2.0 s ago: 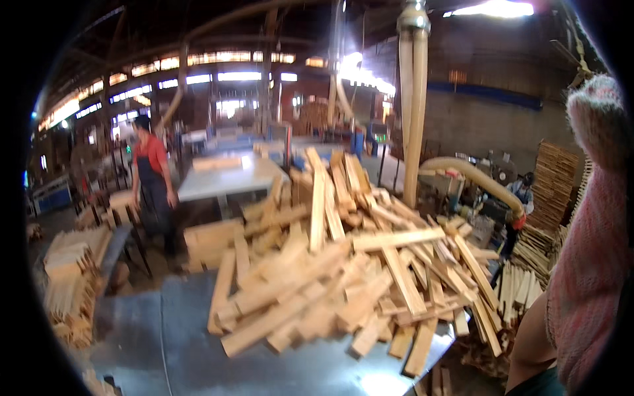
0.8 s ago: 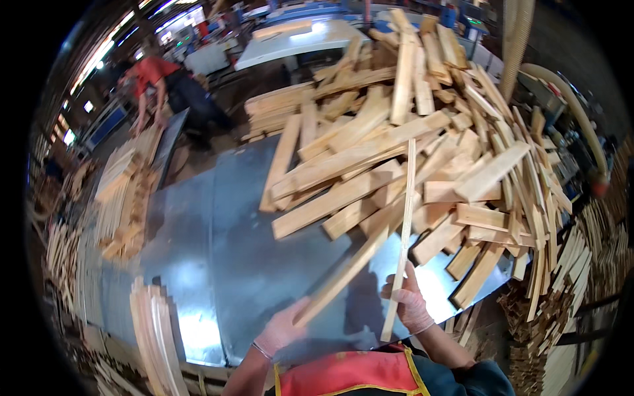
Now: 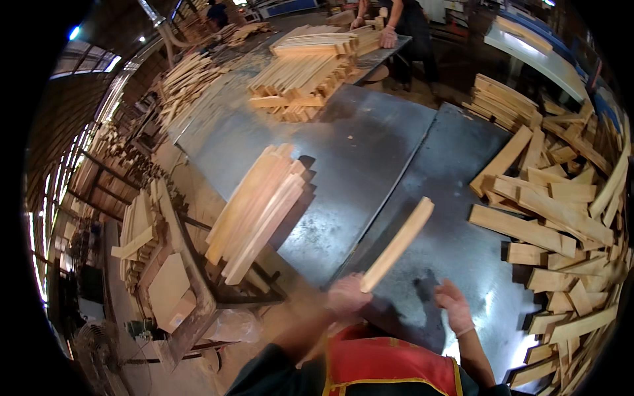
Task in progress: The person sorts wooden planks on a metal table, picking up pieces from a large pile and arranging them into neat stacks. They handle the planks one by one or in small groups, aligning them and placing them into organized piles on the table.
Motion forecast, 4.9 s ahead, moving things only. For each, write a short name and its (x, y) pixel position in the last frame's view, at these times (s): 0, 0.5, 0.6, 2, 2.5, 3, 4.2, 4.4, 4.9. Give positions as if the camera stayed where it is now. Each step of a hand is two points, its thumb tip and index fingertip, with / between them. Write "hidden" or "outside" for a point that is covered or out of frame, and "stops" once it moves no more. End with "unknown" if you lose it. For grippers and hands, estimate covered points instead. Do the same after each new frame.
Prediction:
knotted wooden plank: hidden hidden hidden (519, 230) (447, 220) (445, 212) (407, 232) (363, 249) (289, 217)
tan wooden plank: hidden hidden hidden (494, 266) (463, 246) (451, 238) (399, 259) (391, 271) (389, 273)
yellowish wooden plank: (616, 183) (616, 183) (616, 183) (616, 183) (616, 183) hidden (426, 222) (407, 232) (405, 237)
left hand: (368, 294)/(362, 278) (277, 238)/(277, 228) (303, 232)/(297, 224) (477, 279)/(475, 260) (415, 272)/(417, 243) (407, 268)/(415, 237) (381, 253)/(384, 236) (350, 258)/(360, 255) (290, 247)/(284, 227)
right hand: (439, 297)/(443, 283) (439, 321)/(448, 313) (433, 319)/(440, 311) (478, 265)/(487, 263) (543, 239)/(538, 240) (612, 198)/(612, 196) (420, 294)/(418, 291) (396, 285)/(394, 280) (385, 274)/(388, 271)

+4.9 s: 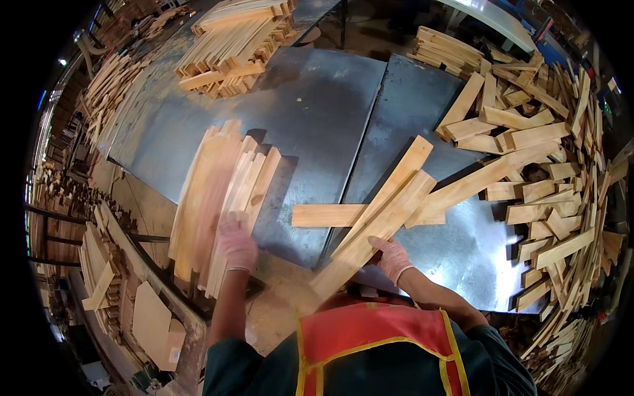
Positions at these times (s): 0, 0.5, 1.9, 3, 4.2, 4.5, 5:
tan wooden plank: (374, 236) (311, 194) hidden hidden hidden hidden hidden
pinkish wooden plank: (352, 215) (352, 215) (343, 215) (396, 203) hidden hidden hidden
long wooden plank: (480, 180) (480, 180) (480, 180) (529, 242) hidden hidden hidden
left hand: (262, 235)/(250, 215) (278, 240)/(275, 226) (334, 262)/(327, 253) (393, 253)/(393, 252) (413, 226)/(410, 217) (557, 277)/(552, 277) (577, 274)/(572, 258)
right hand: (372, 238)/(372, 234) (388, 251)/(387, 242) (333, 269)/(336, 259) (477, 264)/(472, 256) (549, 289)/(546, 280) (596, 275)/(595, 276) (590, 255)/(595, 253)

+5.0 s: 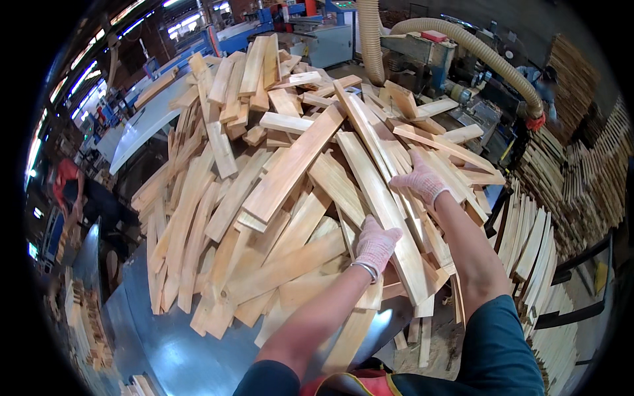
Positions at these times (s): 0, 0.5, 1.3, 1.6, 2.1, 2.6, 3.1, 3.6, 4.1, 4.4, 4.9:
bundle of wooden planks: (391, 203) (321, 321) (263, 392) (261, 388) outside outside outside outside stops
pale wooden plank: (294, 163) (294, 163) (294, 163) (294, 163) (294, 163) (294, 163) (294, 163) (294, 163) (294, 163) (294, 163) (273, 292)
left hand: (398, 232)/(372, 223) (303, 374)/(287, 346) outside/(253, 386) (258, 393)/(247, 380) outside outside/(133, 387) outside/(167, 395) outside outside outside outside
right hand: (391, 182)/(409, 154) (328, 358)/(363, 331) (281, 390)/(292, 373) (281, 394)/(289, 378) outside (174, 395)/(160, 376) outside/(189, 384) outside outside (275, 331)/(285, 321) (256, 329)/(275, 300)

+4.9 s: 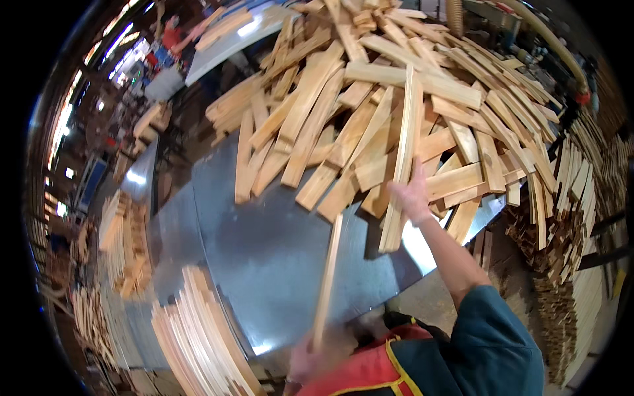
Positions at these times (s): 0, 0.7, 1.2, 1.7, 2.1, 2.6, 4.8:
yellowish wooden plank: (328, 280) (254, 310) hidden hidden hidden hidden hidden
pale wooden plank: (401, 158) (261, 310) hidden hidden hidden hidden hidden
tan wooden plank: hidden (392, 109) (392, 109) (394, 107) (410, 120) (270, 289) hidden
pale wooden plank: hidden hidden hidden hidden (372, 121) (372, 121) (370, 108)
left hand: (326, 352)/(316, 330) (280, 336)/(250, 325) (245, 343)/(231, 344) (321, 306)/(301, 284) (330, 309)/(314, 290) (279, 316)/(275, 315) (375, 167)/(352, 160)
right hand: (392, 185)/(413, 156) (310, 311)/(312, 292) (471, 148)/(488, 129) (405, 120)/(421, 92) (415, 166)/(410, 156) (351, 271)/(352, 254) (515, 159)/(513, 138)

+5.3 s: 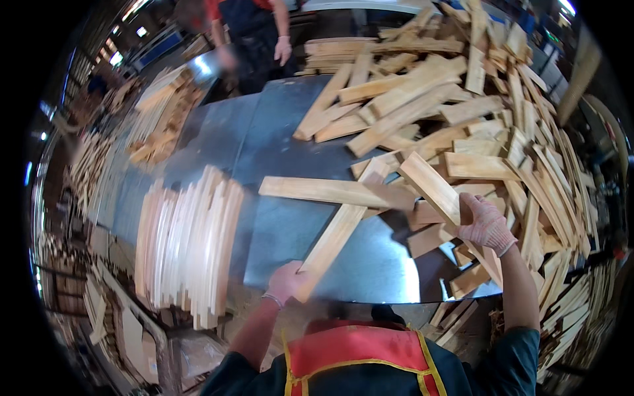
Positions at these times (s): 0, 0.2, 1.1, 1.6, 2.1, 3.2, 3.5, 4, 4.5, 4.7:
pale wooden plank: (342, 226) (333, 214) (333, 214) (333, 214) (263, 242) hidden hidden hidden hidden hidden
tan wooden plank: (448, 208) (408, 227) (285, 226) hidden hidden hidden hidden hidden hidden hidden
pale wooden plank: (337, 192) (337, 192) (286, 222) hidden hidden hidden hidden hidden hidden hidden
golden wooden plank: hidden hidden (422, 161) (439, 167) (356, 243) hidden hidden hidden hidden hidden
golden wooden plank: hidden hidden hidden hidden hidden (470, 255) (458, 270) (349, 246) (245, 237) (246, 237)
brownish wooden plank: hidden hidden hidden hidden hidden (513, 273) (502, 279) (469, 238) (454, 242) (431, 243)
long wooden plank: hidden hidden hidden hidden hidden (402, 169) (402, 169) (402, 169) (402, 169) (386, 192)
left hand: (306, 275)/(301, 263) (303, 268)/(290, 245) (285, 245)/(290, 242) (250, 271)/(231, 254) (272, 298)/(277, 279) (306, 261)/(298, 239) (450, 289)/(445, 280) (345, 274)/(343, 266) (272, 246)/(257, 221) (320, 220)/(308, 188)
right hand: (458, 233)/(464, 196) (397, 217)/(401, 196) (316, 267)/(316, 260) (425, 169)/(452, 156) (353, 252)/(374, 231) (525, 252)/(540, 249) (501, 254)/(529, 242) (467, 244)/(482, 224) (456, 245)/(453, 224) (447, 282)/(450, 256)

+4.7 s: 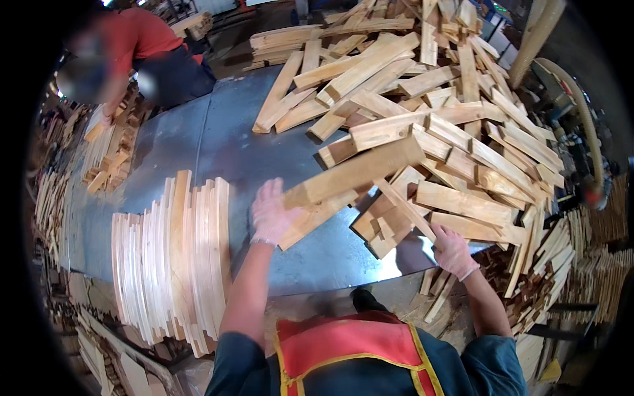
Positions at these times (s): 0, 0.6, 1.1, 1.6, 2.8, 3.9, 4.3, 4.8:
brownish wooden plank: (411, 214) (418, 173) (322, 204) (522, 246) hidden hidden hidden hidden
long wooden plank: (352, 173) (341, 147) (299, 116) hidden hidden hidden hidden hidden
row of aligned wooden planks: (201, 259) (201, 259) (201, 259) (201, 259) (201, 259) (179, 276) (164, 274) (113, 264)
left hand: (295, 213)/(276, 182) (278, 238)/(267, 228) (242, 273)/(246, 254) (336, 224)/(339, 219) (281, 241)/(255, 216) (219, 300)/(198, 290) (198, 299)/(182, 286) (150, 300)/(138, 290)
right hand: (435, 248)/(432, 223) (432, 185)/(428, 174) (340, 257)/(340, 213) (472, 297)/(495, 279) (436, 240)/(441, 210) (287, 280)/(281, 259) (240, 290)/(235, 266) (176, 297)/(171, 279)

